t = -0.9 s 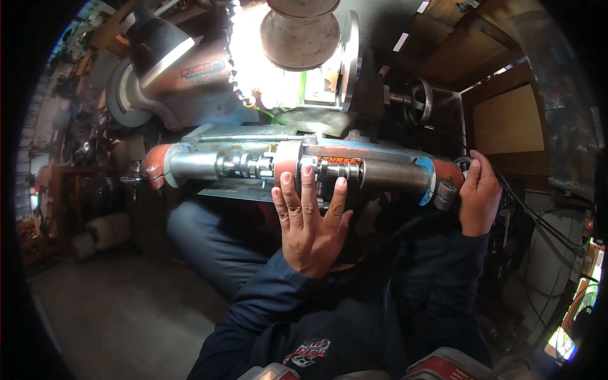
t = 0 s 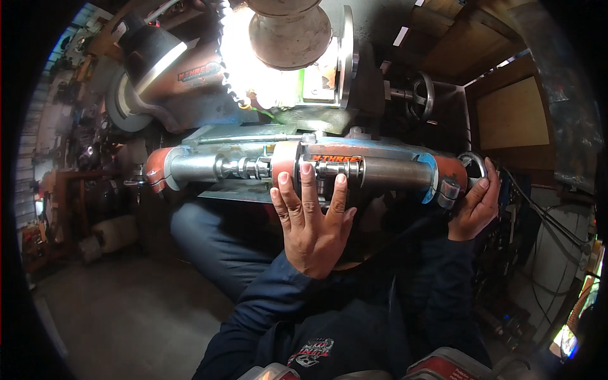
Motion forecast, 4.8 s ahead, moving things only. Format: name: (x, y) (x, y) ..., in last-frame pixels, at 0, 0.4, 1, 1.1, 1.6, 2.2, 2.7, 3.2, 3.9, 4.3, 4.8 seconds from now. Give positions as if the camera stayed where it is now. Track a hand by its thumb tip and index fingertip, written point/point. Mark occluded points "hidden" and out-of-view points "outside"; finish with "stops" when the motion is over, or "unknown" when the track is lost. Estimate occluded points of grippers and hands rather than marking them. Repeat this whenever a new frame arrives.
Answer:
silver spoked handwheel with crank: (473, 171) (469, 170) (475, 168) (469, 164) (472, 174) (470, 180) (472, 174) (478, 185) stops
shiny steel camshaft: (259, 168) (269, 164) (280, 162) (281, 162) (276, 162) (274, 164) (264, 164) (256, 170) stops
dirty olive-brown rag: hidden hidden (502, 259) (502, 259) (502, 259) (502, 259) (502, 259) (502, 259) (498, 260) (459, 222) hidden
left hand: (349, 210)/(344, 179) (342, 202)/(330, 170) (342, 196)/(334, 162) (343, 194)/(337, 162) (334, 186)/(321, 154) (324, 177)/(308, 144) (324, 180)/(307, 146) (302, 208)/(296, 193) (299, 241)/(293, 234) (299, 226)/(281, 233) (287, 247)/(282, 250)
right hand: (490, 179)/(489, 159) (475, 181)/(480, 162) (464, 170)/(476, 157) (462, 163)/(472, 153) (452, 177)/(474, 157) (452, 183)/(470, 157) (453, 178)/(468, 151) (495, 205)/(513, 198) (498, 265)/(500, 266) (453, 224)/(456, 219) (491, 215)/(495, 199)

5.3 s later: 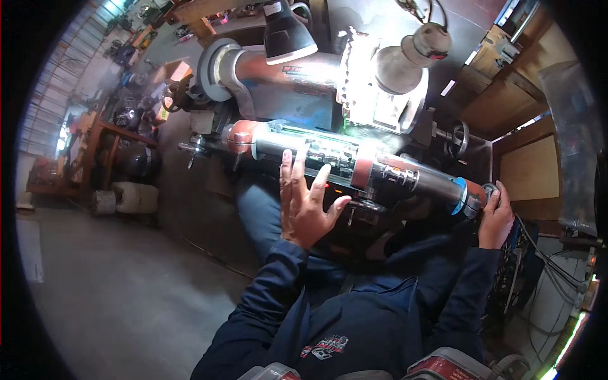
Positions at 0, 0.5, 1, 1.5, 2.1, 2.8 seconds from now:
left hand: (346, 196)/(326, 165) (350, 191)/(336, 162) (354, 190)/(333, 158) (352, 190)/(332, 158) (351, 186)/(329, 157) (400, 208)/(396, 175)
right hand: (497, 191)/(499, 183) (497, 187)/(498, 182) (497, 215)/(505, 203) (495, 187)/(494, 183) (499, 201)/(500, 189) (491, 182)/(490, 178)

